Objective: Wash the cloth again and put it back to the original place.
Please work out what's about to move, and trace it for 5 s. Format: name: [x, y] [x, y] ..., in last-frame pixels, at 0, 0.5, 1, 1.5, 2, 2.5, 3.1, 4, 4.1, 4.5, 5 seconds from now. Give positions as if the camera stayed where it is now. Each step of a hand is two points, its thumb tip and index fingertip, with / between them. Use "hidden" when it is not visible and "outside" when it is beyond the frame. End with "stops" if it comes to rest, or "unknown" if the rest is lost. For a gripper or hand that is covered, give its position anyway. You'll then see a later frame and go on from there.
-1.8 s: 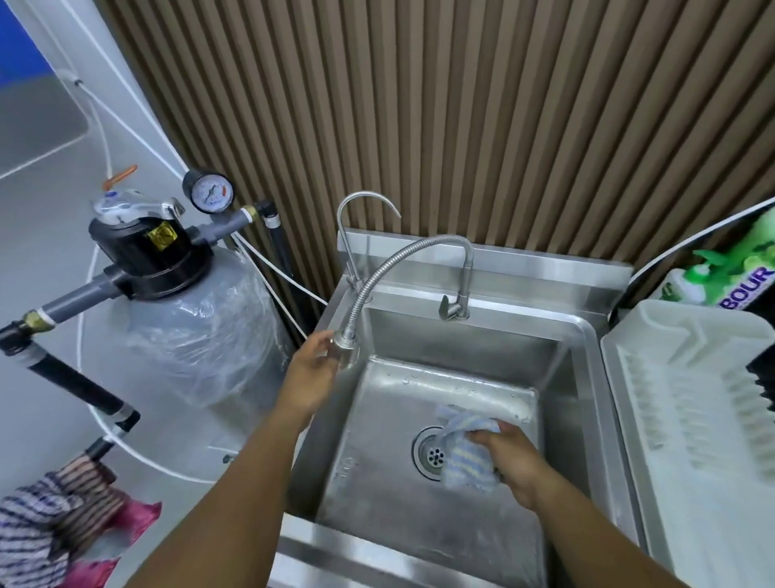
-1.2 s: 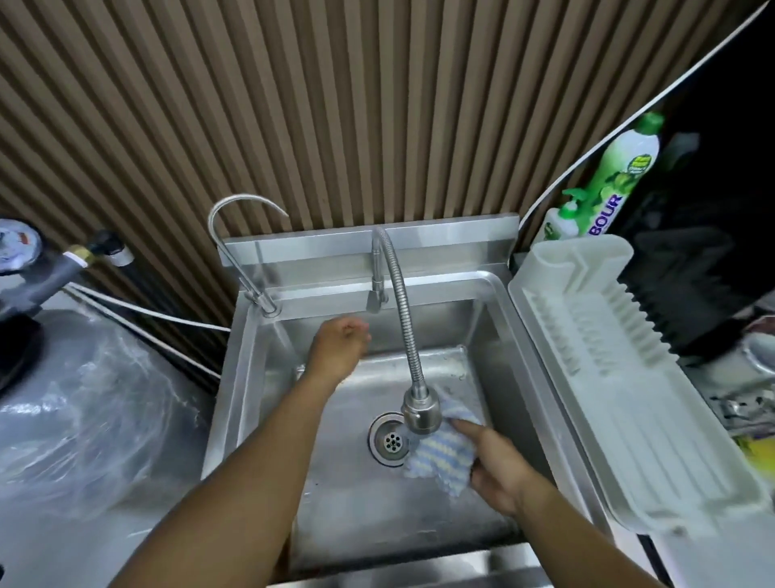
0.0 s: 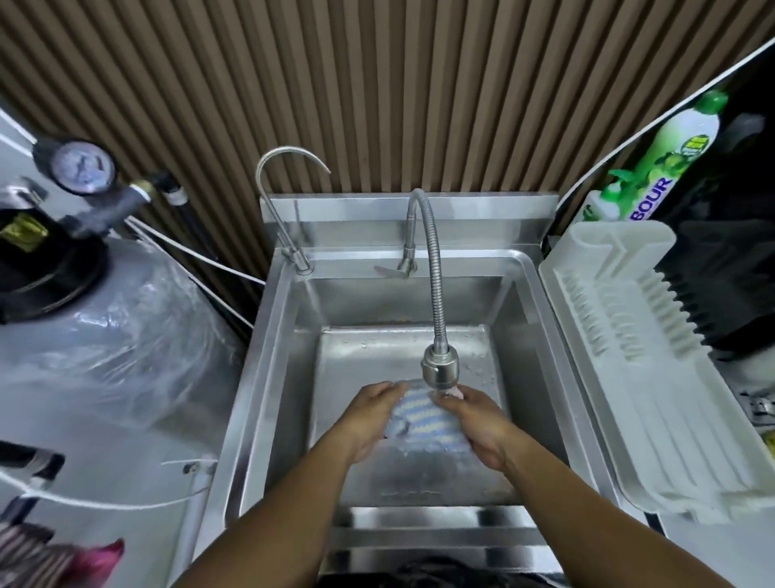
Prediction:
blue and white striped cloth: [425, 421] [442, 419] [447, 419] [441, 421] [442, 411] [434, 409] [430, 411] [423, 414] [424, 416] [422, 408] [416, 432]
left hand: [408, 384]/[414, 389] [427, 390]/[418, 401] [432, 406]/[433, 408] [428, 387]/[418, 392] [443, 381]/[448, 386] [435, 378]/[440, 391] [437, 385]/[434, 398] [404, 265]/[403, 276] [404, 265]/[401, 275] [401, 313]/[403, 275] [392, 434]/[403, 413]
right hand: [433, 396]/[427, 396] [450, 392]/[461, 373] [446, 385]/[441, 373] [448, 408]/[444, 388] [448, 385]/[439, 393] [438, 388]/[434, 390] [435, 396]/[431, 399] [441, 383]/[419, 389] [443, 384]/[421, 391] [439, 389]/[420, 387] [419, 409]/[406, 423]

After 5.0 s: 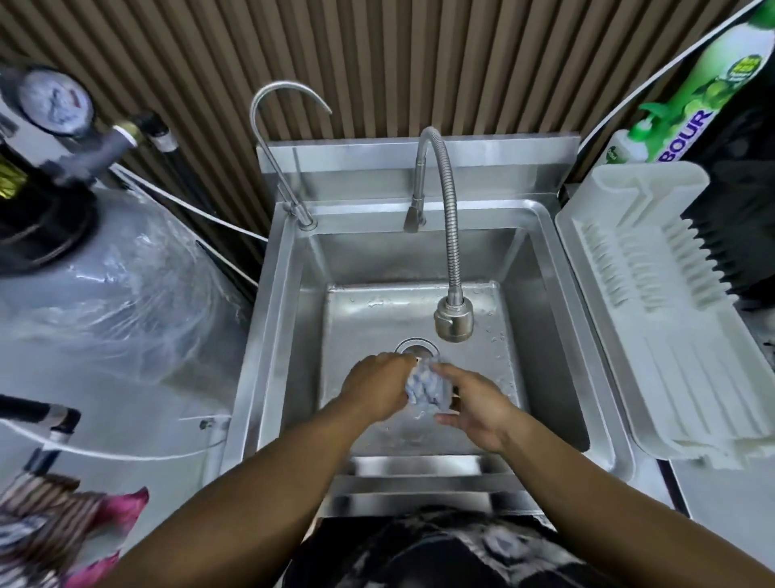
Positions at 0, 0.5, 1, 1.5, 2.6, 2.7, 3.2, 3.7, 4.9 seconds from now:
blue and white striped cloth: [427, 386] [472, 424] [413, 422] [426, 356] [422, 390] [418, 391] [417, 388] [415, 384] [537, 326]
left hand: [403, 388]/[414, 367] [439, 390]/[441, 379] [421, 399]/[425, 396] [413, 403]/[440, 365] [420, 407]/[413, 406] [421, 418]/[408, 413] [413, 400]/[447, 365] [413, 409]/[417, 391] [496, 315]/[494, 272]
right hand: [430, 363]/[417, 377] [429, 435]/[441, 417] [440, 394]/[438, 383] [426, 425]/[426, 426] [428, 390]/[428, 378] [424, 394]/[425, 382] [416, 421]/[439, 415] [416, 402]/[418, 389] [568, 274]/[563, 270]

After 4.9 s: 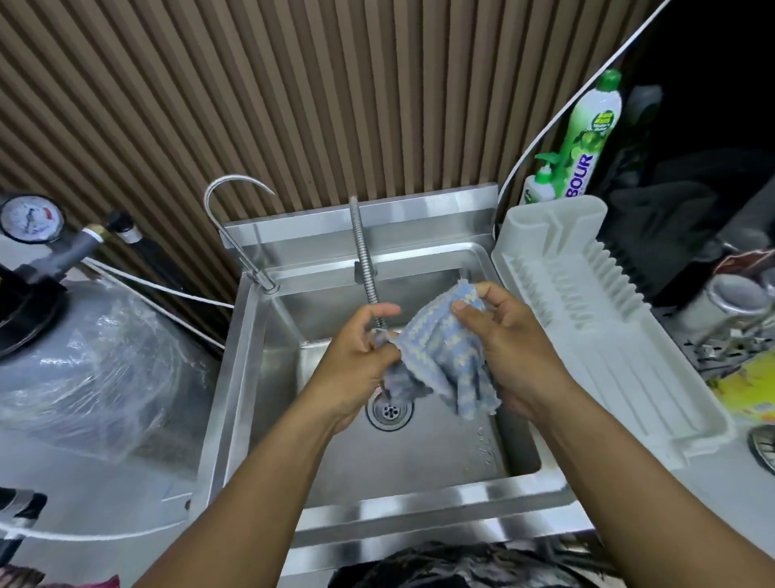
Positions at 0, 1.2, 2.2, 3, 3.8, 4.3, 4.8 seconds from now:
blue and white striped cloth: [441, 352] [482, 335] [450, 295] [526, 275] [569, 330] [596, 358] [640, 379]
left hand: [408, 347]/[402, 310] [484, 268]/[490, 268] [480, 204]/[484, 206] [471, 226]/[450, 243] [585, 249]/[598, 249] [583, 337]/[563, 272] [618, 389]/[620, 354]
right hand: [456, 304]/[451, 301] [495, 296]/[487, 242] [477, 211]/[463, 193] [622, 196]/[611, 201] [596, 295]/[577, 308] [627, 332]/[632, 283] [678, 390]/[663, 352]

